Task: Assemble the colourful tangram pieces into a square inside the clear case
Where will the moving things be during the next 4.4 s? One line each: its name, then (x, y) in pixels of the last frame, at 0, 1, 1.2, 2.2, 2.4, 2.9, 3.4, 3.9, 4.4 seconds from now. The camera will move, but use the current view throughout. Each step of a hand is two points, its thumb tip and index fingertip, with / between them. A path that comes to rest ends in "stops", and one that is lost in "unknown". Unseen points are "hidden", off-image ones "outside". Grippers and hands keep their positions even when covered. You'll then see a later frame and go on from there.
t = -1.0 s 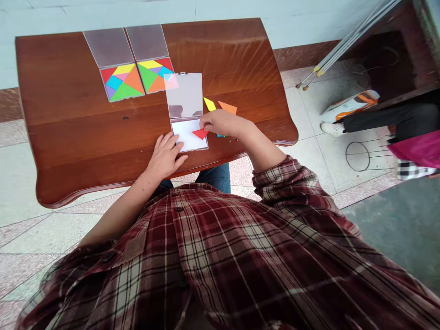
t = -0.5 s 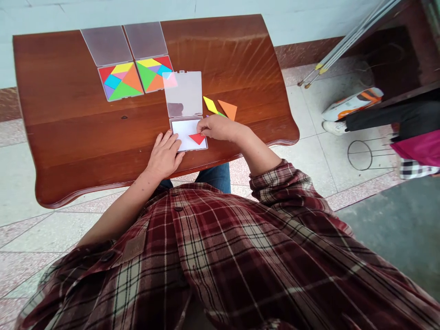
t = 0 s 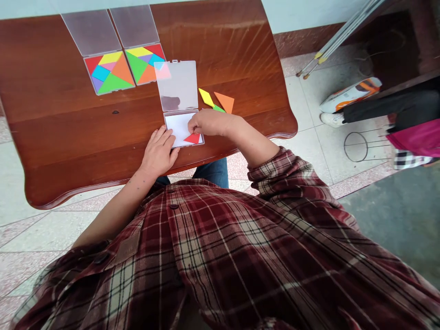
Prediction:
large orange tangram triangle: (225, 102) (225, 102) (225, 102) (225, 102) (225, 102) (225, 102) (223, 101) (225, 102) (219, 92)
left hand: (178, 148)/(178, 139) (178, 150)/(178, 137) (178, 149)/(178, 137) (177, 149)/(179, 138) (176, 149)/(178, 139) (175, 149)/(177, 141) (168, 145)/(172, 137) stops
right hand: (195, 131)/(192, 136) (195, 137)/(192, 139) (197, 139)/(194, 140) (196, 134)/(190, 137) (198, 131)/(192, 135) (211, 117)/(203, 118) (219, 103)/(227, 99) (225, 108)/(231, 99) (224, 92)/(226, 91)

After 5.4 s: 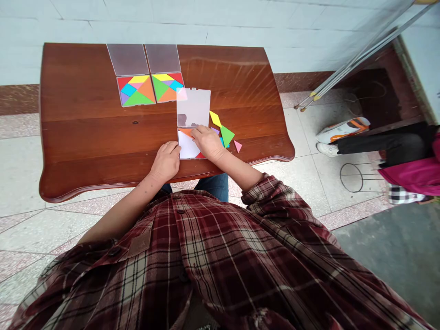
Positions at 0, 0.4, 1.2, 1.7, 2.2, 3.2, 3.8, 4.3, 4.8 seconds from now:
large green tangram triangle: (227, 136) (227, 136) (227, 136) (227, 136) (227, 136) (231, 128) (185, 142) stops
right hand: (194, 137)/(191, 139) (203, 136)/(195, 137) (190, 138)/(188, 135) (192, 138)/(189, 135) (201, 134)/(197, 130) (236, 126)/(237, 126) (191, 137)/(191, 136) (193, 135)/(193, 134) (192, 139)/(193, 138)

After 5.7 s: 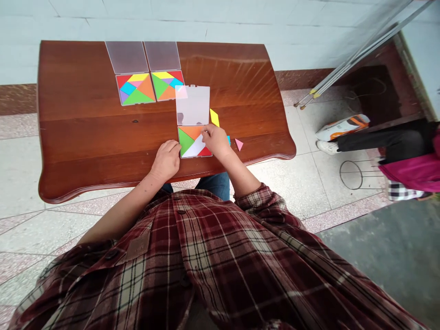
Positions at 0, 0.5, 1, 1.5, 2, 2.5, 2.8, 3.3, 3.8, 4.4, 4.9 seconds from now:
yellow tangram parallelogram: (214, 117) (214, 117) (214, 117) (214, 114) (221, 115) stops
left hand: (177, 156)/(183, 149) (185, 157)/(184, 148) (169, 157)/(169, 150) (167, 160)/(169, 154) (168, 161)/(171, 156) stops
right hand: (204, 134)/(199, 136) (232, 129)/(230, 132) (237, 130)/(235, 129) (211, 122)/(212, 114) (218, 124)/(221, 115) (218, 124)/(221, 114) (218, 122)/(223, 113) (216, 118)/(223, 112) (221, 124)/(223, 116) (221, 125)/(224, 118) (223, 123)/(224, 114)

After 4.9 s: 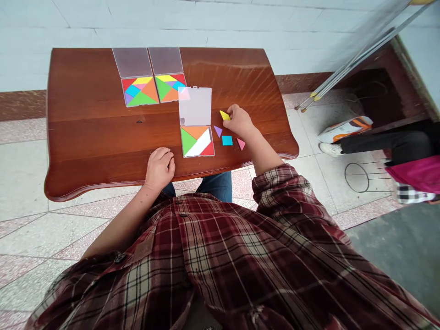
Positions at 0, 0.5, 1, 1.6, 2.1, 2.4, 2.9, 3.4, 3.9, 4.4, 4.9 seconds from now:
yellow tangram parallelogram: (225, 115) (216, 115) (196, 146) (193, 152) stops
right hand: (225, 124)/(226, 114) (212, 120)/(214, 113) (201, 151)/(194, 145) (198, 154)/(190, 150) (201, 149)/(195, 151) (201, 149)/(194, 151) (226, 128)/(220, 129) (207, 145)/(199, 147) (205, 145)/(199, 150) (202, 146)/(195, 150) (223, 131)/(214, 130)

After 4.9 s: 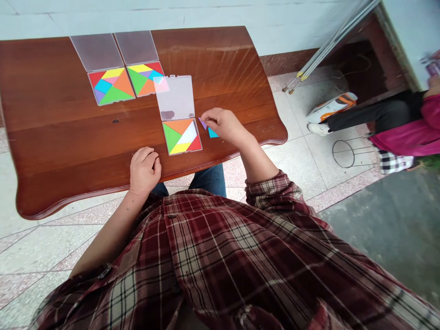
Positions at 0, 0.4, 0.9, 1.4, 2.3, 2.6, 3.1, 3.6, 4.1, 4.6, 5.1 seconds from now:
blue tangram square: (212, 133) (213, 132) (214, 132) (189, 137) stops
small pink tangram triangle: (227, 135) (227, 135) (227, 135) (227, 135) (227, 135) (227, 135) (229, 133) (226, 134) (218, 132) (215, 125) (201, 132)
right hand: (208, 124)/(198, 124) (219, 131)/(214, 126) (214, 137)/(211, 130) (197, 139)/(186, 137) (195, 136)/(191, 135) (205, 122)/(199, 121) (229, 137)/(231, 135) (229, 139)/(230, 135) (223, 132)/(223, 130) (219, 125)/(217, 125) (204, 131)/(202, 131)

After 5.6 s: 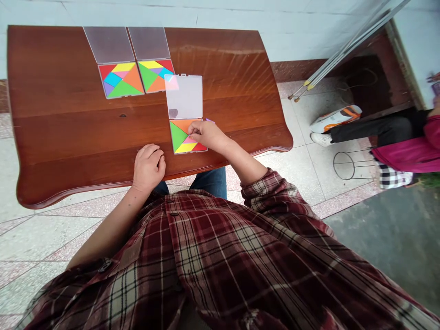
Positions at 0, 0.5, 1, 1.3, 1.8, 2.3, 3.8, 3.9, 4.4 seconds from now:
small purple tangram triangle: (208, 120) (209, 122) (210, 123) (209, 122) (203, 121) (205, 123) (199, 125) stops
right hand: (192, 138)/(189, 138) (194, 131)/(189, 132) (213, 121)/(212, 122) (206, 127)/(210, 123) (201, 123)/(205, 124) (209, 126)/(208, 121) (201, 125)/(204, 126) (201, 125)/(204, 127) (202, 123)/(199, 127)

